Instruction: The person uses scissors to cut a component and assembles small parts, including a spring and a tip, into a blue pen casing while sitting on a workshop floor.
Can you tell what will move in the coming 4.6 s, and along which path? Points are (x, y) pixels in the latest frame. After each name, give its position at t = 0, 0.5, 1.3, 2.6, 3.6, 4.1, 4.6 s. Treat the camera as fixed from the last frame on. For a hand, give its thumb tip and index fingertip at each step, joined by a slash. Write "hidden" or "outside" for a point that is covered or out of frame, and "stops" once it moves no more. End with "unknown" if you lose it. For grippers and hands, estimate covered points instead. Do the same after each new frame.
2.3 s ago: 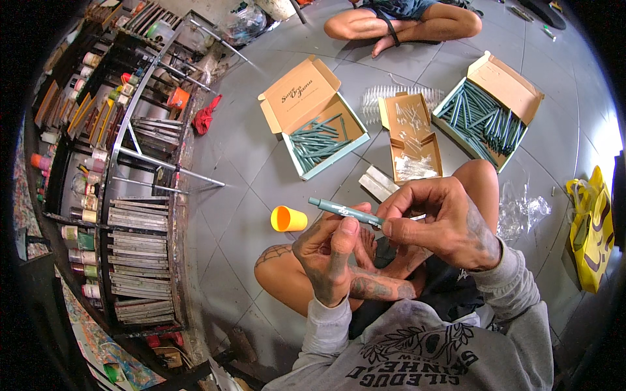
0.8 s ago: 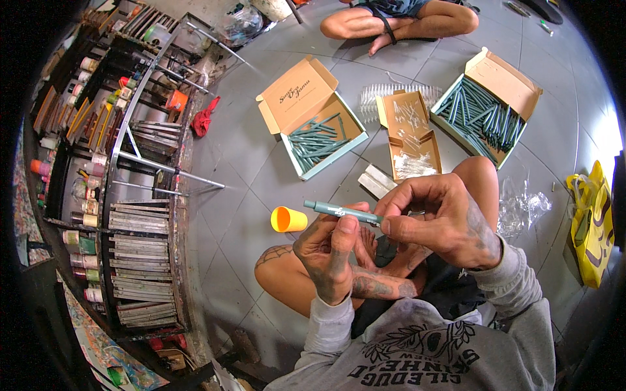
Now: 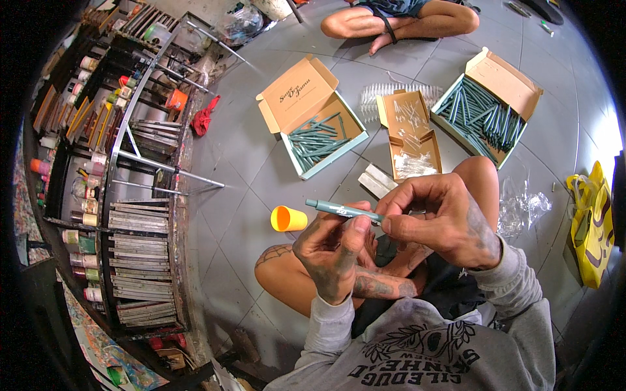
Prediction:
teal pen with white lettering: (358, 214) (352, 212) (350, 211) (343, 200) (335, 201) (326, 201) (327, 199)
left hand: (362, 220)/(357, 206) (353, 214)/(350, 200) (346, 214)/(344, 200) (353, 207)/(340, 188) (349, 205)/(346, 198) (350, 203)/(335, 190) (352, 204)/(339, 190)
right hand: (391, 228)/(394, 226) (392, 225)/(394, 223) (390, 228)/(391, 223) (397, 220)/(396, 218) (405, 225)/(404, 224) (412, 213)/(419, 175) (391, 220)/(379, 204)

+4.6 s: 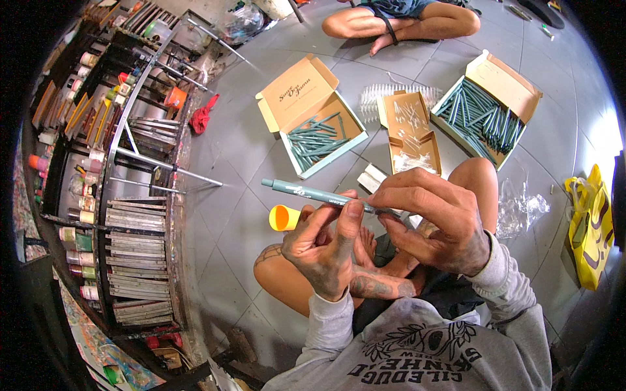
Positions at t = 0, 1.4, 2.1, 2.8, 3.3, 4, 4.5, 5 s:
teal pen with white lettering: (330, 197) (335, 194) (336, 194) (337, 197) (335, 201) (333, 187) (341, 182) (343, 186)
left hand: (354, 203)/(341, 189) (362, 207)/(350, 194) (362, 207)/(350, 192) (366, 210)/(352, 192) (366, 210)/(353, 192) (349, 193)/(347, 181) (372, 198)/(356, 181) (352, 196)/(356, 193)
right hand: (394, 220)/(382, 203) (397, 228)/(393, 221) (396, 228)/(392, 221) (394, 223)/(397, 200) (382, 215)/(386, 204) (395, 213)/(381, 198) (394, 202)/(395, 205) (400, 221)/(388, 203)

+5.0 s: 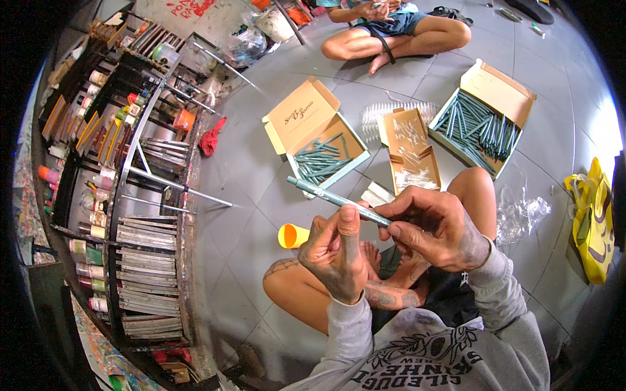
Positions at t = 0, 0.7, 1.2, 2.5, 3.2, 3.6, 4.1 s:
teal pen with white lettering: (340, 201) (394, 225) (415, 211) (395, 198) stops
left hand: (348, 210)/(354, 208) (368, 239)/(360, 232) (396, 247)/(395, 240) (398, 237)/(383, 212) (392, 248)/(382, 220) (391, 249)/(382, 219) (391, 248)/(392, 223)
right hand: (393, 230)/(381, 215) (410, 227)/(415, 216) (400, 228)/(401, 227) (407, 226)/(406, 214) (411, 231)/(412, 217) (409, 221)/(413, 213) (412, 209)/(416, 196)

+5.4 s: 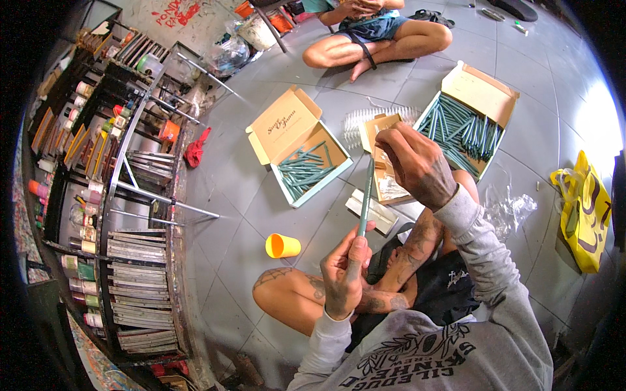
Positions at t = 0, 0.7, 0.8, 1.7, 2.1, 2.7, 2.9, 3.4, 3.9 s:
teal pen with white lettering: (366, 203) (294, 167) (298, 167) hidden hidden hidden hidden hidden hidden
teal pen: hidden hidden hidden hidden hidden hidden (466, 159) (389, 223) (362, 277)
left hand: (362, 238)/(371, 224) (288, 177)/(293, 177) (291, 178)/(294, 177) (280, 225)/(281, 222) (376, 273)/(368, 261) (422, 270)/(402, 242) (428, 273)/(403, 239) (387, 222)/(399, 222) (350, 274)/(363, 271)
right hand: (392, 153)/(387, 142) (478, 163)/(480, 163) (490, 184)/(491, 184) (515, 198)/(517, 189) (480, 162)/(482, 159) (470, 170)/(470, 164) (470, 161)/(474, 157) (409, 250)/(407, 239) (386, 285)/(393, 274)

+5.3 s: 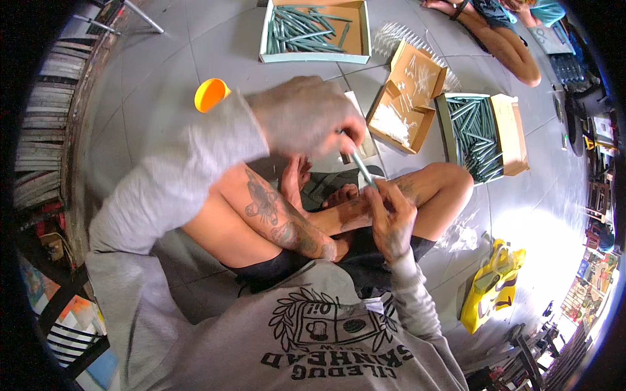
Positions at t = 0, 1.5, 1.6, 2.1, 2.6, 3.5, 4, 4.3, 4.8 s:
teal pen: (360, 164) (342, 113) (343, 113) (343, 113) (342, 115) (344, 115) (316, 104) (323, 103) (326, 101)
white grooved rectangular block: (360, 132) (360, 132) (360, 132) (360, 132) (360, 132) (348, 123) (327, 119) (340, 122) (340, 121)
left hand: (345, 154)/(346, 144) (342, 98)/(334, 96) (343, 98)/(334, 98) (341, 99)/(334, 98) (345, 100)/(337, 96) (331, 89)/(329, 95) (289, 55)/(291, 47) (264, 29)/(274, 22) (273, 73)/(280, 68)
right hand: (372, 194)/(374, 186) (353, 133)/(356, 132) (353, 132)/(356, 130) (356, 134)/(356, 134) (355, 132)/(354, 132) (365, 138)/(368, 136) (327, 146)/(336, 143) (338, 151)/(344, 146) (426, 276)/(430, 272)

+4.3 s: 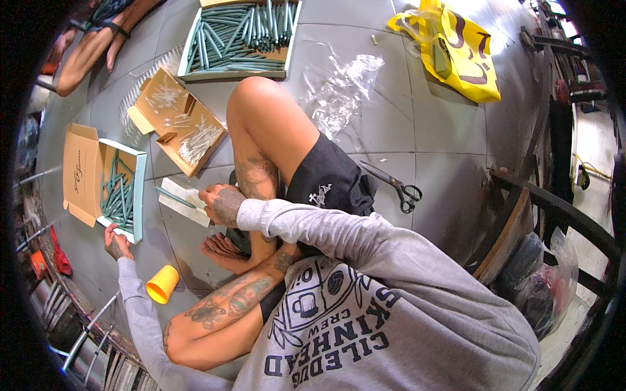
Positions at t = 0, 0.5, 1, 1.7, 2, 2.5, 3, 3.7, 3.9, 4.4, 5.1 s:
teal pen: (177, 198) (176, 195) (176, 195) (185, 189) (187, 187) (147, 204) (163, 192) (196, 170) hidden hidden hidden
left hand: (117, 233)/(113, 225) (150, 234)/(148, 226) (136, 242)/(136, 236) (169, 184)/(165, 183) (173, 183)/(169, 183) (122, 190)/(127, 186) (133, 319)/(132, 307) (191, 188)/(200, 195) (200, 182)/(201, 187) (210, 161)/(198, 165) (208, 175)/(205, 174)
right hand: (210, 210)/(208, 200) (382, 145)/(379, 139) (391, 152)/(391, 148) (237, 146)/(226, 143) (214, 209)/(203, 208) (214, 219)/(201, 222) (220, 225)/(213, 216) (217, 154)/(212, 156) (216, 148)/(213, 151) (222, 138)/(216, 133) (229, 149)/(224, 141)

